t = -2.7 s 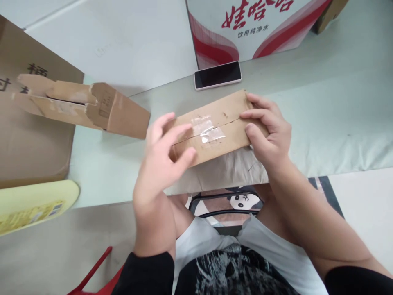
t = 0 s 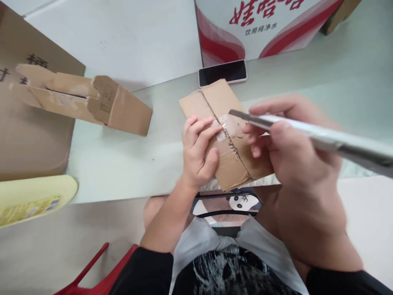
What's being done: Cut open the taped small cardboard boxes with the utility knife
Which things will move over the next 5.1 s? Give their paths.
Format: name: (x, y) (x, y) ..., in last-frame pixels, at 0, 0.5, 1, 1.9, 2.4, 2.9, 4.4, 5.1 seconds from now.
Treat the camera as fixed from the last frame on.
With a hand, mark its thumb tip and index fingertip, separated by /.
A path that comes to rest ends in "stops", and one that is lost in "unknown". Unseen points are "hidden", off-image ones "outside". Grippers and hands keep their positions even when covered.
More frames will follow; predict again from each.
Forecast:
small taped brown cardboard box: (225, 134) (217, 134) (218, 134) stops
white and silver utility knife: (319, 138) (266, 146) (271, 144) (273, 148) (276, 148) (279, 148) (287, 144) (286, 141)
left hand: (218, 151)/(221, 130) (218, 153)/(220, 133) (217, 154)/(221, 133) (220, 153)/(221, 134) (219, 153)/(221, 135) (216, 153)/(221, 135) (215, 150)/(225, 142) (215, 151)/(222, 139)
right hand: (266, 118)/(252, 115) (227, 135)/(220, 124) (230, 135)/(223, 130) (245, 144)/(232, 145) unknown

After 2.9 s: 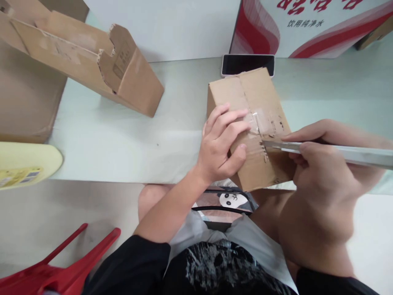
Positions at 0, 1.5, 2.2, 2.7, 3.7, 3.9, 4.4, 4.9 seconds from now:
white and silver utility knife: (333, 152) (341, 149) (343, 146) (345, 145) (381, 154) (383, 159) (374, 160) (380, 161)
left hand: (245, 147)/(252, 129) (243, 144)/(254, 137) (243, 145)/(253, 134) (244, 144)/(252, 135) (238, 142)/(241, 127) stops
right hand: (298, 147)/(283, 151) (306, 147)/(294, 146) (310, 145)/(292, 139) (312, 143)/(295, 140) (303, 139)/(288, 139) (303, 142)/(289, 143) (298, 141)/(283, 143) (300, 141)/(284, 142)

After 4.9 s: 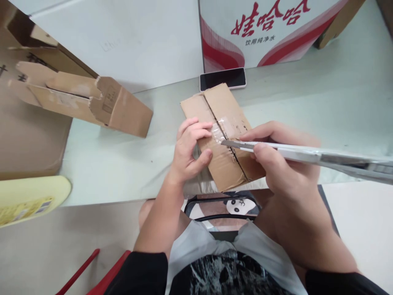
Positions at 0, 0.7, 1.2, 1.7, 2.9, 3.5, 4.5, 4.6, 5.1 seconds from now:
white and silver utility knife: (309, 156) (303, 156) (303, 155) (301, 155) (299, 155) stops

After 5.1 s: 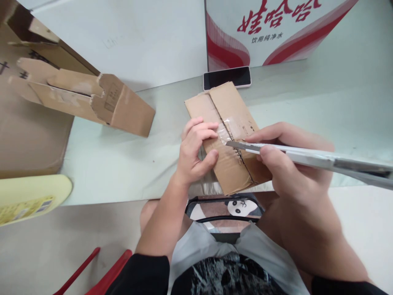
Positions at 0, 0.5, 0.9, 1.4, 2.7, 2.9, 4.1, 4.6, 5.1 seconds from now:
white and silver utility knife: (314, 158) (313, 158) (313, 158) (313, 158) (312, 158) (312, 158) (312, 158) (312, 158) (318, 148)
right hand: (258, 148)/(246, 150) (257, 148)/(246, 149) (258, 148)/(247, 150) (258, 148)/(247, 150) (257, 147)/(246, 150) (258, 147)/(246, 149) (259, 148)/(246, 150) (258, 149)/(246, 150) (275, 128)/(270, 126)

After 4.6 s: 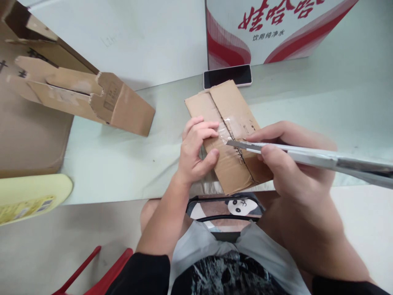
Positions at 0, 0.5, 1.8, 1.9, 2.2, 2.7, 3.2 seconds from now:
white and silver utility knife: (314, 158) (321, 148) (334, 146) (334, 145) (331, 145) (327, 148) (325, 150)
right hand: (259, 148)/(247, 149) (277, 127)/(271, 125) (283, 122)/(298, 120) (281, 124)/(301, 119) (279, 124)/(296, 120) (278, 132)/(286, 126) (279, 130)/(282, 129)

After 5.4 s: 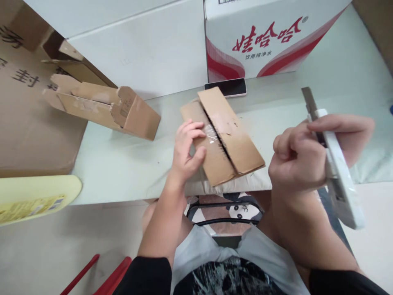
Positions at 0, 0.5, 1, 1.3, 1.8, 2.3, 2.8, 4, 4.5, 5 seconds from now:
small taped brown cardboard box: (220, 138) (191, 138) (192, 143) (192, 143) (196, 138) (200, 137) (200, 130) hidden (188, 114) (190, 127)
white and silver utility knife: (333, 160) (244, 152) (242, 155) (250, 146) (252, 144) (252, 145) (264, 139) (265, 139) (260, 138) (245, 148)
left hand: (205, 148)/(204, 138) (149, 131)/(163, 135) (164, 141)/(172, 146) (161, 141)/(164, 139) (166, 138)/(169, 132) (170, 139)/(173, 142) (150, 145)/(166, 137) unknown
right hand: (292, 137)/(302, 130) (225, 146)/(229, 132) (222, 153)/(228, 137) (229, 140)/(237, 130) (232, 139)/(237, 130) (231, 138)/(235, 133) (241, 128)/(250, 124) (245, 127)/(254, 122) (237, 129)/(244, 123) (221, 144)/(224, 130)

